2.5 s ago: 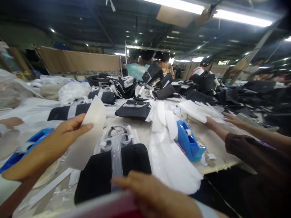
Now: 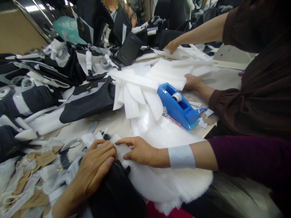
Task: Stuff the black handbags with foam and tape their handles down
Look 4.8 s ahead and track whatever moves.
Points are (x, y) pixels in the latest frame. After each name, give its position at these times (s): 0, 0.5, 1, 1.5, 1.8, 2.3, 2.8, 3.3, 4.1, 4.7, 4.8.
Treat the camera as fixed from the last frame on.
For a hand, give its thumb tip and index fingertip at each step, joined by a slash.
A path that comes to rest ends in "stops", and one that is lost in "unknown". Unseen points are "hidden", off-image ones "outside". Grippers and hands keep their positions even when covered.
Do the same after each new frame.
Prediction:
black handbag with taped handles: (111, 191) (114, 195) (113, 197) (114, 199) (114, 197) (113, 191) (116, 188) (114, 190) (114, 193) (111, 197) (111, 198)
curved white foam strip: (136, 173) (143, 177) (147, 183) (139, 172) (127, 164) (117, 162) hidden hidden hidden hidden hidden
left hand: (111, 156)/(116, 163) (118, 153)/(124, 150) (120, 155)/(131, 151) (117, 157)/(130, 153) (113, 156)/(128, 155) (108, 154)/(121, 156) (114, 160)/(121, 158) (109, 170)/(110, 165) (108, 172)/(114, 167) (105, 172)/(111, 168) (106, 171)/(109, 169)
right hand: (123, 160)/(114, 144) (120, 159)/(112, 156) (167, 185)/(142, 180) (160, 186)/(147, 193) (133, 200)/(124, 190) (106, 213)/(111, 193) outside/(115, 200) (124, 187)/(122, 198) (122, 168)/(123, 168) (115, 175)/(114, 164) (115, 172)/(116, 163)

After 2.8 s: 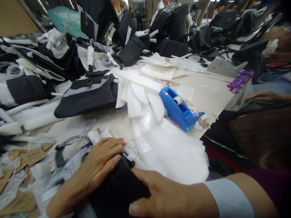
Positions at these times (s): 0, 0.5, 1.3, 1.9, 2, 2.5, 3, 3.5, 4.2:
black handbag with taped handles: (116, 188) (115, 189) (115, 187) (113, 186) (113, 185) (115, 189) (111, 194) (111, 197) (111, 191)
curved white foam strip: hidden hidden hidden hidden hidden (131, 157) (133, 170) hidden hidden
left hand: (119, 157)/(125, 156) (116, 167)/(116, 162) (114, 169)/(120, 163) (111, 169)/(116, 165) (112, 168)/(114, 166) (114, 170)/(121, 160) (116, 169)/(119, 164) (123, 177)/(126, 173) (128, 167)/(132, 162)
right hand: outside/(122, 196) (132, 182)/(129, 195) (127, 165)/(130, 165) (119, 172)/(118, 162) (118, 170)/(120, 161) (158, 166)/(139, 170) (136, 179)/(140, 170) (139, 156)/(134, 147) (127, 151)/(118, 147)

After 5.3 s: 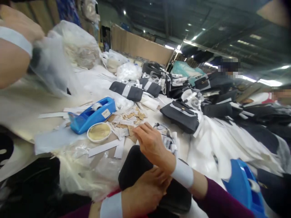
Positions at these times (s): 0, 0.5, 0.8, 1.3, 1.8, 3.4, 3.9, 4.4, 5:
black handbag with taped handles: (154, 179) (146, 174) (144, 172) (139, 164) (139, 166) hidden hidden (152, 168) (144, 163)
curved white foam strip: hidden hidden hidden hidden hidden hidden (225, 126) (179, 103) (105, 177)
left hand: (171, 194)/(176, 179) (119, 181)/(120, 174) (126, 188)/(123, 173) (134, 189)/(129, 166) (133, 192)/(135, 169) unknown
right hand: (136, 134)/(134, 137) (122, 146)/(130, 151) (125, 142)/(133, 149) (130, 138)/(136, 148) (129, 140)/(136, 148) unknown

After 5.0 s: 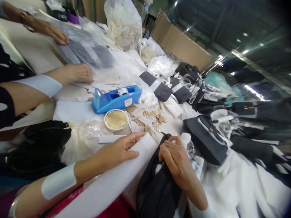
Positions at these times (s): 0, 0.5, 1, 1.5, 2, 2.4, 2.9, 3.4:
black handbag with taped handles: (164, 188) (163, 196) (160, 196) (160, 192) (160, 191) (163, 196) (168, 196) (179, 207)
curved white foam strip: (111, 180) (131, 177) (130, 170) (143, 160) (145, 160) hidden hidden hidden
left hand: (143, 156)/(148, 135) (162, 151)/(167, 139) (120, 167)/(137, 159) (143, 167)/(142, 166) (142, 167)/(145, 162) (151, 170)/(149, 157) (160, 163)/(154, 150) (175, 176)/(166, 165)
right hand: (163, 147)/(163, 163) (161, 147)/(162, 162) (153, 143)/(159, 158) (151, 143)/(152, 151) (146, 153)/(157, 161) (143, 148)/(150, 159) (253, 155)/(240, 144) outside

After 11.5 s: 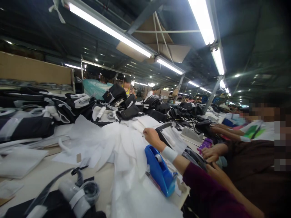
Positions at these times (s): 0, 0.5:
right hand: (145, 136)/(143, 136) (143, 125)/(144, 123)

